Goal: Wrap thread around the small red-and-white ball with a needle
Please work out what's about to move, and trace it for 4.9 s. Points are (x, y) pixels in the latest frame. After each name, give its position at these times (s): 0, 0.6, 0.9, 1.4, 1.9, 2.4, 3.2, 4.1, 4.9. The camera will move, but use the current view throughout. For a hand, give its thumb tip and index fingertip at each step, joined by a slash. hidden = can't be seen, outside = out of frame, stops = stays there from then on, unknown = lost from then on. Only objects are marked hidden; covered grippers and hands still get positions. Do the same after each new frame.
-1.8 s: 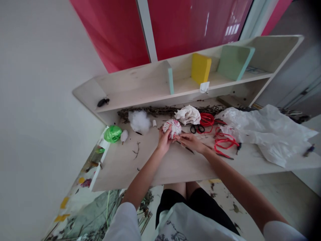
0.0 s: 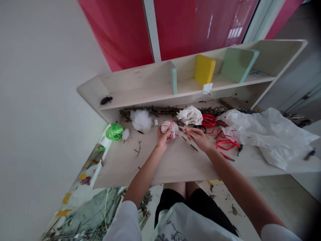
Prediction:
red-and-white ball: (170, 129) (168, 129) (169, 128) (171, 128) (169, 127) (175, 134) (180, 136) (179, 132) (172, 128)
thin wooden stick: (191, 145) hidden hidden hidden (189, 147) (187, 148) (190, 146) (191, 147) (184, 149)
left hand: (172, 125)/(168, 124) (168, 124)/(165, 122) (166, 123)/(165, 121) (165, 123)/(167, 122) (161, 124)/(169, 121) (170, 125)/(174, 125) (186, 140)/(181, 129) (185, 135)/(179, 126) (172, 126)/(168, 124)
right hand: (186, 130)/(187, 137) (182, 135)/(181, 140) (179, 137)/(178, 142) (180, 136)/(178, 141) (178, 137)/(177, 142) (187, 129)/(187, 133) (192, 125)/(194, 129) (186, 129)/(188, 136) (181, 134)/(179, 140)

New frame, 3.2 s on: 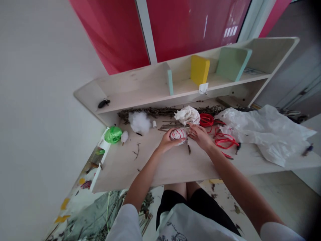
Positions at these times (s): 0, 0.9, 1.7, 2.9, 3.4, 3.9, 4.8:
red-and-white ball: (178, 136) (177, 133) (170, 128) (168, 127) (165, 127) (177, 138) (180, 135)
thin wooden stick: (189, 146) (189, 147) (183, 149) (187, 151) (191, 148) (194, 148) (198, 148)
left hand: (184, 140)/(179, 130) (183, 135)/(177, 127) (170, 126)/(167, 125) (159, 125)/(166, 122) (158, 124)/(169, 122) (174, 128)/(178, 128) (184, 137)/(180, 130)
right hand: (190, 125)/(192, 129) (184, 129)/(186, 136) (179, 134)/(178, 140) (180, 133)/(179, 138) (179, 132)/(181, 138) unknown

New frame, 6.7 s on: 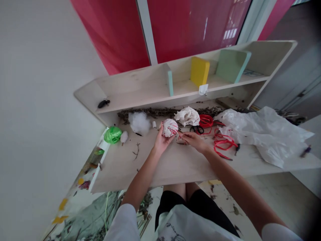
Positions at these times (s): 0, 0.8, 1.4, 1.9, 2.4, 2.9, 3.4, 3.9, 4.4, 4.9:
red-and-white ball: (170, 128) (170, 127) (181, 142) (184, 143) (177, 135) (174, 133) (174, 132) (171, 131) stops
left hand: (163, 125)/(165, 122) (162, 125)/(170, 124) (184, 143)/(183, 138) (188, 150)/(186, 136) (184, 139)/(178, 131) (182, 134)/(174, 129) (180, 132)/(173, 128) (170, 127)/(170, 127) (168, 126)/(173, 126) (165, 126)/(167, 123)
right hand: (180, 135)/(180, 140) (181, 133)/(184, 139) (186, 128)/(188, 134) (188, 127)/(193, 133) (184, 130)/(187, 136) (184, 129)/(185, 134) (182, 132)/(186, 139) (178, 136)/(183, 143) (177, 138)/(182, 144) (179, 136)/(184, 143)

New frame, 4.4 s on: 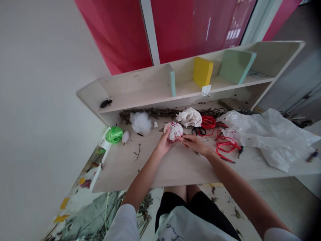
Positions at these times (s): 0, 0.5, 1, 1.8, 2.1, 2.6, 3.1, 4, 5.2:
red-and-white ball: (174, 131) (173, 130) (175, 132) (181, 141) (182, 142) (180, 138) (180, 138) (177, 136) (175, 138)
thin wooden stick: (195, 152) (195, 150) (194, 148) (193, 147) (194, 148) (194, 148) stops
left hand: (169, 126)/(174, 126) (166, 126)/(169, 124) (169, 127)/(174, 126) (179, 149)/(184, 139) (184, 148)/(184, 134) (186, 149)/(181, 129) (184, 145)/(181, 130) (181, 139)/(177, 130) (153, 126)/(153, 125)
right hand: (179, 139)/(184, 145) (181, 137)/(186, 144) (184, 134)/(189, 140) (186, 131)/(185, 136) (185, 132)/(184, 135) (185, 132)/(184, 133) (186, 130)/(186, 134) (187, 129)/(186, 134) (235, 134)/(233, 134)

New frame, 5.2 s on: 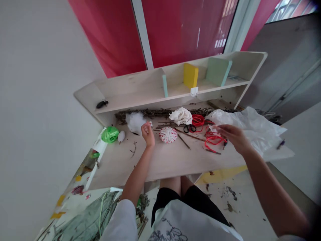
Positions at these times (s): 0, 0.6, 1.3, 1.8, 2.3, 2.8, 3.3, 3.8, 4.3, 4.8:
red-and-white ball: (168, 135) (168, 135) (168, 135) (168, 135) (168, 135) (168, 135) (168, 135) (168, 135) (168, 135) (174, 137)
loose red ribbon: (214, 139) (220, 140) (220, 145) (223, 142) stops
short brown twig piece: (98, 165) (98, 165) (98, 165) (98, 165) (98, 165) (93, 166) (88, 167) (107, 160) (131, 150) (131, 150)
left hand: (148, 124)/(148, 124) (148, 126)/(148, 126) (155, 131)/(156, 127) (148, 134)/(149, 131) (139, 134)/(137, 131) (109, 150)/(103, 152) (101, 160)/(100, 163) (124, 151)/(124, 144) (159, 133)/(163, 128) (167, 134)/(165, 127)
right hand: (218, 128)/(217, 129) (221, 140)/(218, 138) (212, 138)/(214, 127) (197, 138)/(198, 131) unknown

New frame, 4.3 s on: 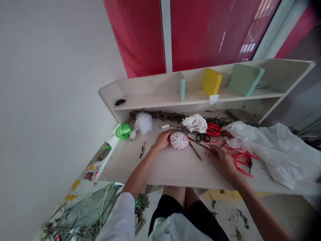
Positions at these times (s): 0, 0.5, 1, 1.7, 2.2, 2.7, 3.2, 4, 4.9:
red-and-white ball: (179, 141) (185, 143) (178, 152) stops
left hand: (169, 137)/(174, 132) (178, 139)/(176, 132) (170, 133)/(169, 128) (163, 124)/(163, 120) (159, 127)/(159, 122) (161, 134)/(161, 128) (144, 151)/(137, 156) (146, 149)/(142, 156) (149, 152)/(146, 156)
right hand: (208, 152)/(208, 146) (183, 150)/(186, 133) (182, 155)/(181, 139) (187, 144)/(184, 138) (188, 142)/(185, 138) (191, 141)/(188, 138) (190, 143)/(187, 139) (222, 133)/(218, 137) (255, 159)/(257, 154)

